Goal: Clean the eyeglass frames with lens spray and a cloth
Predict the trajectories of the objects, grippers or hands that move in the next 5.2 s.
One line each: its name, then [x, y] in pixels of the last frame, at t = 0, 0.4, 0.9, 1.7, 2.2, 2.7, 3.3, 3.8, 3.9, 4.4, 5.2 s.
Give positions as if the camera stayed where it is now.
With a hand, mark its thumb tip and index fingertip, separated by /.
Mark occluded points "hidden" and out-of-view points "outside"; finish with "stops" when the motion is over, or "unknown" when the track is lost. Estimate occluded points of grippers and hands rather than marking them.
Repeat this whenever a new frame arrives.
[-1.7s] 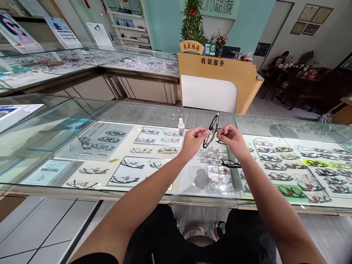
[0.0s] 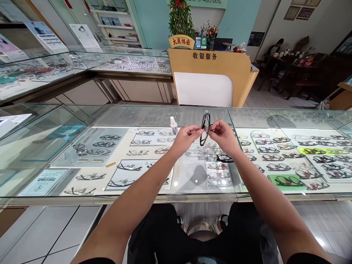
black-framed eyeglasses: [205, 129] [201, 127] [202, 127] [201, 126] [189, 118] [187, 116] [188, 116] [206, 122] [206, 122] [208, 124] [213, 120]
left hand: [205, 130]/[204, 132] [201, 127]/[199, 131] [202, 127]/[200, 131] [202, 127]/[201, 129] [191, 120]/[190, 120] [188, 118]/[188, 118] [189, 118]/[189, 119] [204, 129]/[203, 132] [205, 130]/[203, 132] [181, 116]/[179, 122] [179, 123]/[170, 121]
right hand: [208, 134]/[213, 130] [223, 124]/[226, 123] [219, 123]/[222, 126] [216, 130]/[217, 119] [219, 125]/[225, 119] [209, 129]/[214, 125] [198, 138]/[203, 149] [200, 136]/[201, 128] [201, 136]/[201, 129] [204, 134]/[205, 129] [211, 128]/[208, 123]

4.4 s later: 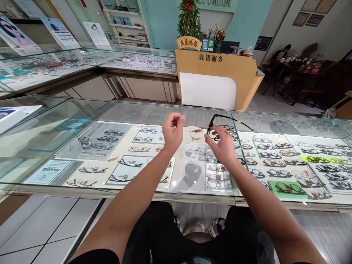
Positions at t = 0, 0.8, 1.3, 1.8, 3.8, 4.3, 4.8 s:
black-framed eyeglasses: [211, 125] [216, 122] [210, 125] [203, 132] [215, 123] [220, 120] [216, 123]
small white spray bottle: [174, 121] [172, 120] [176, 125] [188, 133] [162, 121] stops
left hand: [184, 116]/[182, 122] [182, 123]/[173, 120] [168, 107]/[179, 134] [193, 122]/[192, 139] [170, 121]/[165, 120] [198, 132]/[199, 133] [196, 131]/[198, 133]
right hand: [206, 135]/[207, 130] [213, 130]/[210, 124] [209, 133]/[205, 130] [205, 137]/[198, 138] [216, 126]/[210, 124] [221, 123]/[214, 121] [217, 125]/[210, 127]

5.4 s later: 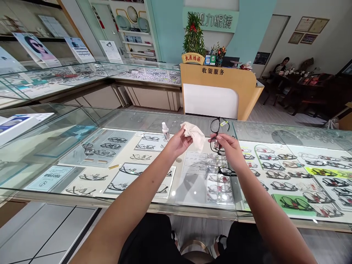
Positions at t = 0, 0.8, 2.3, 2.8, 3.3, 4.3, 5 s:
cream cleaning cloth: [194, 135] [194, 133] [204, 140] [200, 136] [198, 140] [194, 133] [195, 133]
left hand: [187, 126]/[187, 128] [190, 135]/[189, 130] [205, 152]/[210, 144] [201, 135]/[200, 135] [195, 129]/[194, 134] [190, 125]/[190, 129] [191, 125]/[187, 132]

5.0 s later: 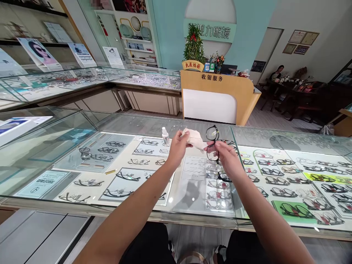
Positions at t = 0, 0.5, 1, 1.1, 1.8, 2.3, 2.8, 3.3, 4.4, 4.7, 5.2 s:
black-framed eyeglasses: [213, 143] [205, 149] [204, 151] [204, 152] [205, 150] [202, 152] [202, 152] [204, 151] [203, 151] [210, 147] [214, 148]
cream cleaning cloth: [195, 139] [202, 140] [207, 142] [207, 142] [206, 142] [203, 144] [206, 144] [207, 142] [205, 143] [203, 138] [212, 133]
left hand: [191, 130]/[187, 137] [200, 138]/[196, 141] [203, 143]/[199, 150] [203, 145]/[198, 150] [202, 141]/[200, 147] [199, 137]/[199, 147] [204, 144]/[201, 149] [204, 144]/[199, 149] [199, 135]/[200, 145] [199, 135]/[202, 138] [206, 151]/[215, 137]
right hand: [215, 143]/[208, 145] [206, 148]/[199, 152] [205, 151]/[199, 156] [205, 151]/[199, 157] [206, 149]/[199, 155] [203, 152]/[196, 157] [203, 152]/[198, 158] [206, 150]/[200, 156] [204, 152]/[200, 159] [211, 147]/[206, 152] [213, 146]/[208, 152]

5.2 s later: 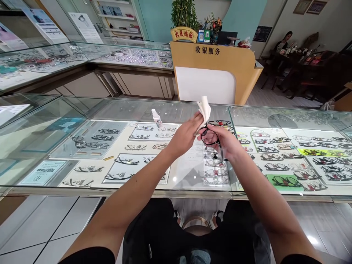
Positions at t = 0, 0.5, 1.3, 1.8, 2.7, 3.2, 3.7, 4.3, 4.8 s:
black-framed eyeglasses: [207, 128] [203, 135] [204, 126] [204, 127] [205, 126] [205, 125] [206, 122] [202, 130] [198, 134]
cream cleaning cloth: [204, 111] [203, 129] [198, 132] [206, 140] [208, 140] [205, 139] [207, 136] [199, 122] [200, 126]
left hand: [199, 132]/[208, 116] [196, 132]/[206, 128] [202, 132]/[200, 134] [206, 135]/[205, 135] [206, 135]/[207, 132] [203, 130]/[199, 137] [202, 127]/[199, 136] [191, 117]/[196, 124] [194, 121]/[194, 130]
right hand: [206, 125]/[200, 133] [203, 130]/[198, 136] [205, 130]/[206, 131] [205, 128]/[205, 130] [205, 127]/[205, 128] [205, 126]/[206, 126] [208, 123]/[208, 123] [202, 129]/[203, 133] [199, 133]/[200, 135]

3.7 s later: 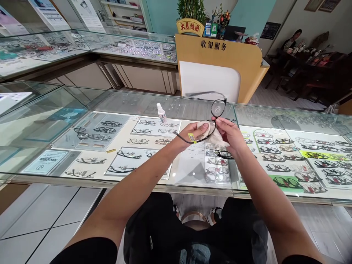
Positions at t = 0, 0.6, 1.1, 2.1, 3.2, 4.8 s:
black-framed eyeglasses: [213, 120] [208, 127] [204, 131] [201, 131] [206, 132] [213, 121]
cream cleaning cloth: [213, 133] [206, 119] [207, 123] [204, 122] [194, 145] [206, 135]
left hand: [210, 124]/[205, 133] [199, 113]/[202, 120] [202, 117]/[200, 126] [198, 112]/[199, 124] [201, 128]/[195, 135] [214, 126]/[205, 134]
right hand: [216, 120]/[214, 120] [210, 126]/[209, 130] [206, 130]/[206, 132] [204, 130]/[201, 132] [215, 133]/[209, 133] [211, 123]/[210, 129]

